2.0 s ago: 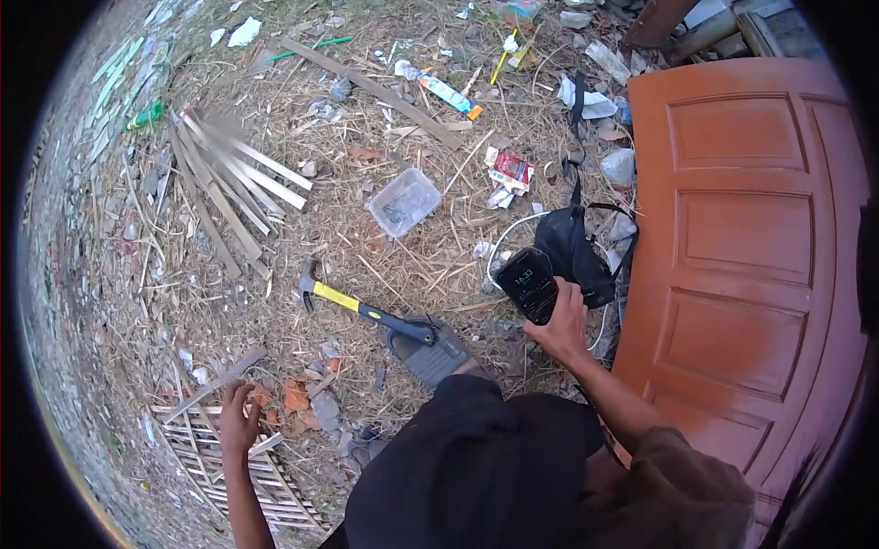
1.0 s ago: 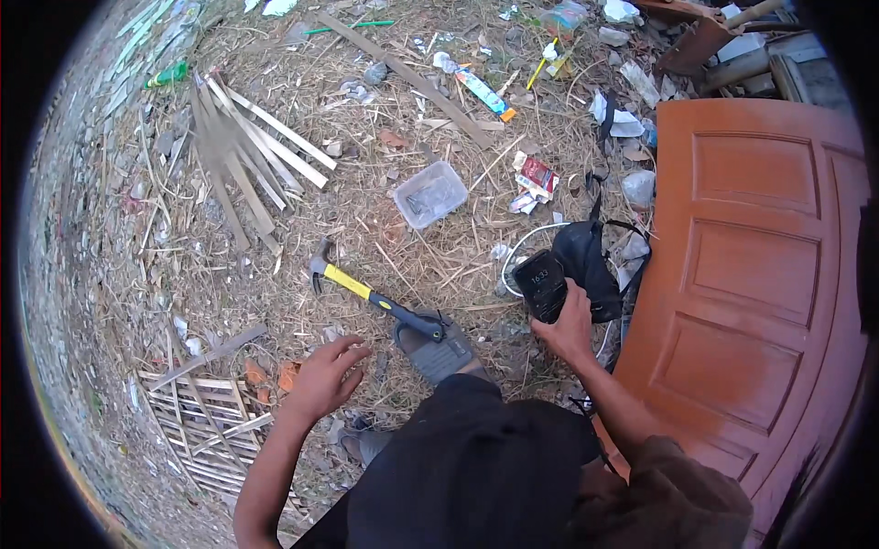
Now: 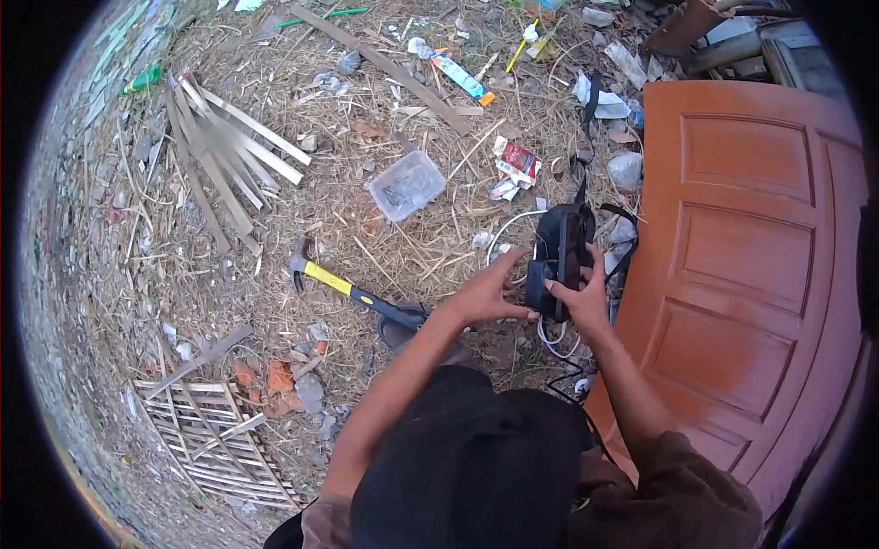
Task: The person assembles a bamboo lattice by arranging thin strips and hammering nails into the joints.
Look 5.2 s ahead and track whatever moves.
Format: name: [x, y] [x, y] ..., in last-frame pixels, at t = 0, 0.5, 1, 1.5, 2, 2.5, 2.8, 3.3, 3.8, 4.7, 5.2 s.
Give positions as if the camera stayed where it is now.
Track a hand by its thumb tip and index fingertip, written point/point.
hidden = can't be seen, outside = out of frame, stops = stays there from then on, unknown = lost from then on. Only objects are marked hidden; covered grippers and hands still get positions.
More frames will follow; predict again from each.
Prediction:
black smartphone: [566, 257] [567, 260] [588, 265] [612, 244] [571, 266] [543, 281] [531, 282] [526, 299] [523, 311] [517, 300] hidden
black phone cooling fan: [537, 287] [531, 288] [535, 285] [543, 297] [532, 274] [518, 292] [508, 297] hidden hidden hidden hidden
left hand: [534, 312]/[536, 262] [541, 300]/[533, 267] [546, 299]/[531, 266] [546, 317]/[539, 280] [532, 283]/[518, 251] [520, 306]/[514, 265] [514, 315]/[511, 279] [505, 327]/[500, 305] [474, 297]/[476, 272] [185, 294]/[172, 271] outside
right hand: [549, 285]/[588, 247] [555, 293]/[589, 251] [575, 309]/[594, 257] [587, 282]/[616, 234] [569, 313]/[586, 256] [533, 327]/[565, 269] [527, 325]/[557, 271] [534, 342]/[549, 286] [538, 345]/[547, 294] [521, 331]/[540, 281] [433, 323]/[421, 286]

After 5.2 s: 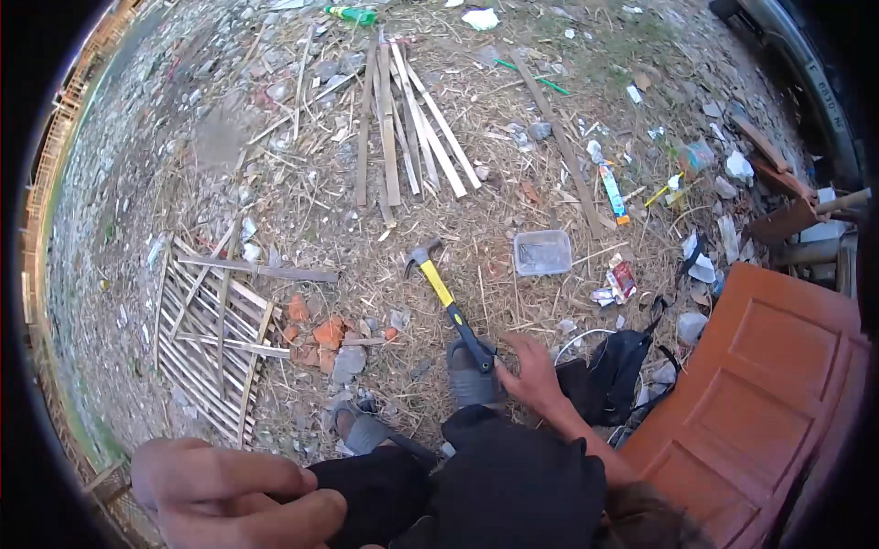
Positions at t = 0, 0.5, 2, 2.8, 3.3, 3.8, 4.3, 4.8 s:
yellow and black claw hammer: [446, 299] [462, 285] [308, 256] [350, 263] [350, 276] [331, 314] [314, 294] [359, 285]
left hand: outside outside [157, 497]/[139, 478] [212, 392]/[199, 369] [277, 363]/[275, 344] [276, 373]/[273, 359] [267, 358]/[265, 345] [318, 270]/[299, 266]
right hand: [497, 368]/[507, 334] [487, 314]/[491, 266] [360, 257]/[309, 243] [386, 287]/[360, 252] [366, 302]/[361, 264] [345, 340]/[340, 299] [330, 335]/[330, 284] [380, 319]/[374, 279]

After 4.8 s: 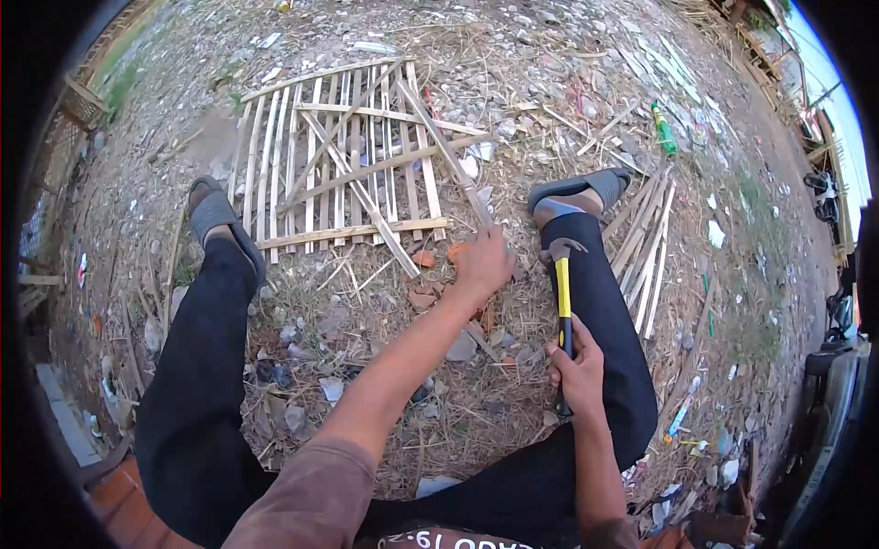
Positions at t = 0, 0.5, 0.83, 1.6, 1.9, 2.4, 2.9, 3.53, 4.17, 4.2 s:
yellow and black claw hammer: [564, 309] [561, 315] [565, 313] [567, 311] [577, 308] [530, 285] [496, 300] [483, 310] [508, 324] [499, 329]
long flat bamboo strip: [445, 148] [445, 148] [456, 171] [448, 197] [477, 185] [479, 155] [466, 162] [449, 185] [453, 214] [452, 215]
left hand: [509, 249]/[494, 227] [379, 209]/[368, 186] [489, 234]/[474, 206] [466, 282]/[464, 257] [470, 294]/[475, 271] [464, 289]/[468, 265] [457, 296]/[456, 269] outside/[548, 2] outside/[489, 51] outside/[487, 54]
right hand: [550, 348]/[567, 316] [551, 352]/[564, 319] [554, 350]/[566, 321] [554, 346]/[565, 320] [548, 331]/[567, 318] [510, 314]/[538, 285] [488, 335]/[508, 309] [479, 342]/[497, 315] [480, 347]/[498, 320] [480, 350]/[496, 323]

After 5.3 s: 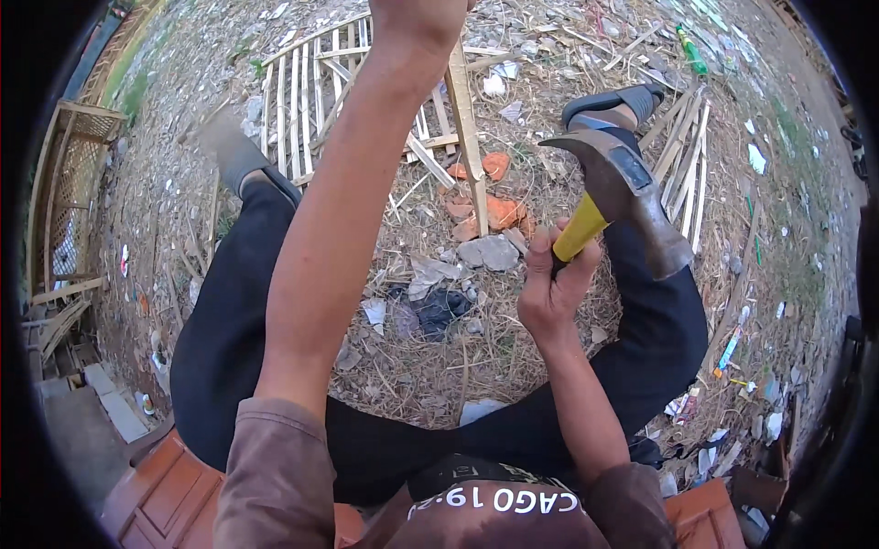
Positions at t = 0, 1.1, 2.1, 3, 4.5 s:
yellow and black claw hammer: [584, 226] [517, 240] [499, 247] [716, 175] [674, 93]
long flat bamboo strip: [466, 124] [446, 103] [409, 110] [571, 117] [615, 147]
left hand: outside outside outside [354, 90]/[396, 91] [521, 93]/[528, 73]
right hand: [536, 241]/[556, 217] [509, 263]/[519, 240] [500, 281]/[506, 265] [703, 139]/[682, 152] [629, 103]/[626, 123]

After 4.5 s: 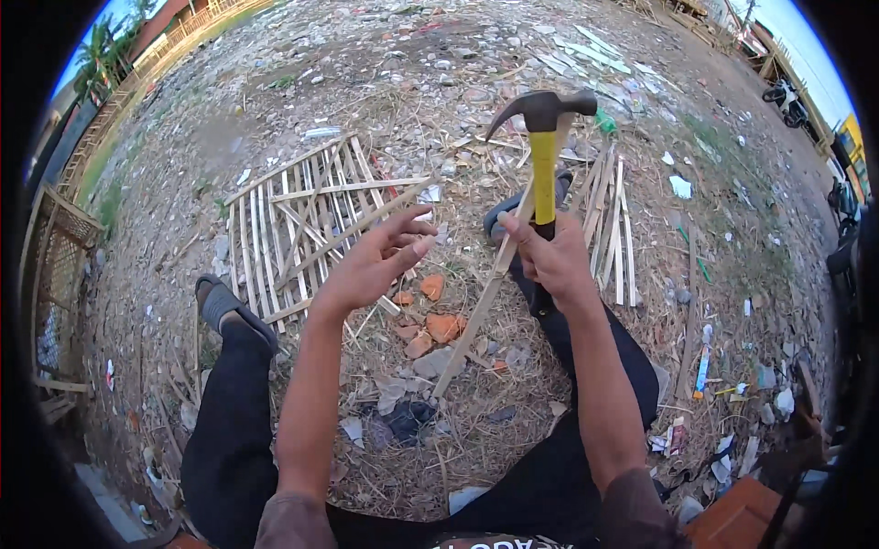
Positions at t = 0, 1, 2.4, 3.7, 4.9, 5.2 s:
yellow and black claw hammer: [544, 192] [517, 267] [467, 209] [441, 333] [475, 324] [456, 326]
long flat bamboo strip: [504, 258] [406, 247] [410, 250] [355, 265] [349, 274] [341, 277]
left hand: [420, 238]/[428, 214] [405, 135]/[409, 140] [375, 338]/[349, 338] [296, 82]/[305, 121] [280, 99]/[282, 130] [271, 104]/[274, 136]
right hand: [504, 219]/[511, 233] [481, 294]/[479, 278] [413, 258]/[421, 255] [430, 357]/[439, 353] [433, 337]/[440, 335] [434, 341]/[442, 346]

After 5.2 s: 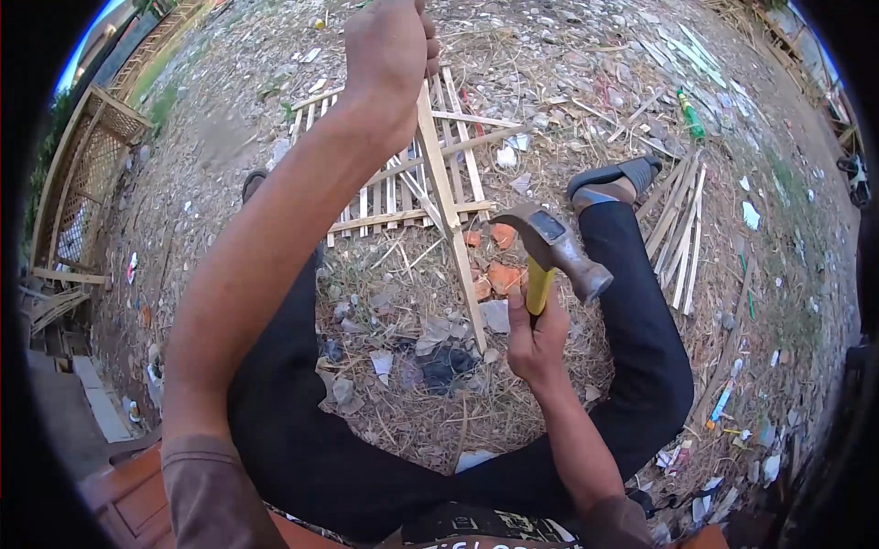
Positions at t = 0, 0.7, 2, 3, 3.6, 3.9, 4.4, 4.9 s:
yellow and black claw hammer: [541, 280] [501, 287] [516, 274] [549, 238] [556, 241] [519, 229] [532, 232] [555, 235]
left hand: outside/[404, 18] outside/[401, 23] outside/[389, 17] [426, 4]/[407, 24] [458, 3]/[438, 18] [435, 6]/[413, 24] [430, 8]/[421, 15] [459, 7]/[445, 21]
right hand: [514, 289]/[519, 297] [491, 300]/[496, 289] [507, 294]/[511, 289] [520, 275]/[526, 278] [507, 263]/[508, 257] [498, 267]/[506, 255] [508, 265]/[511, 256] [514, 264]/[513, 243]

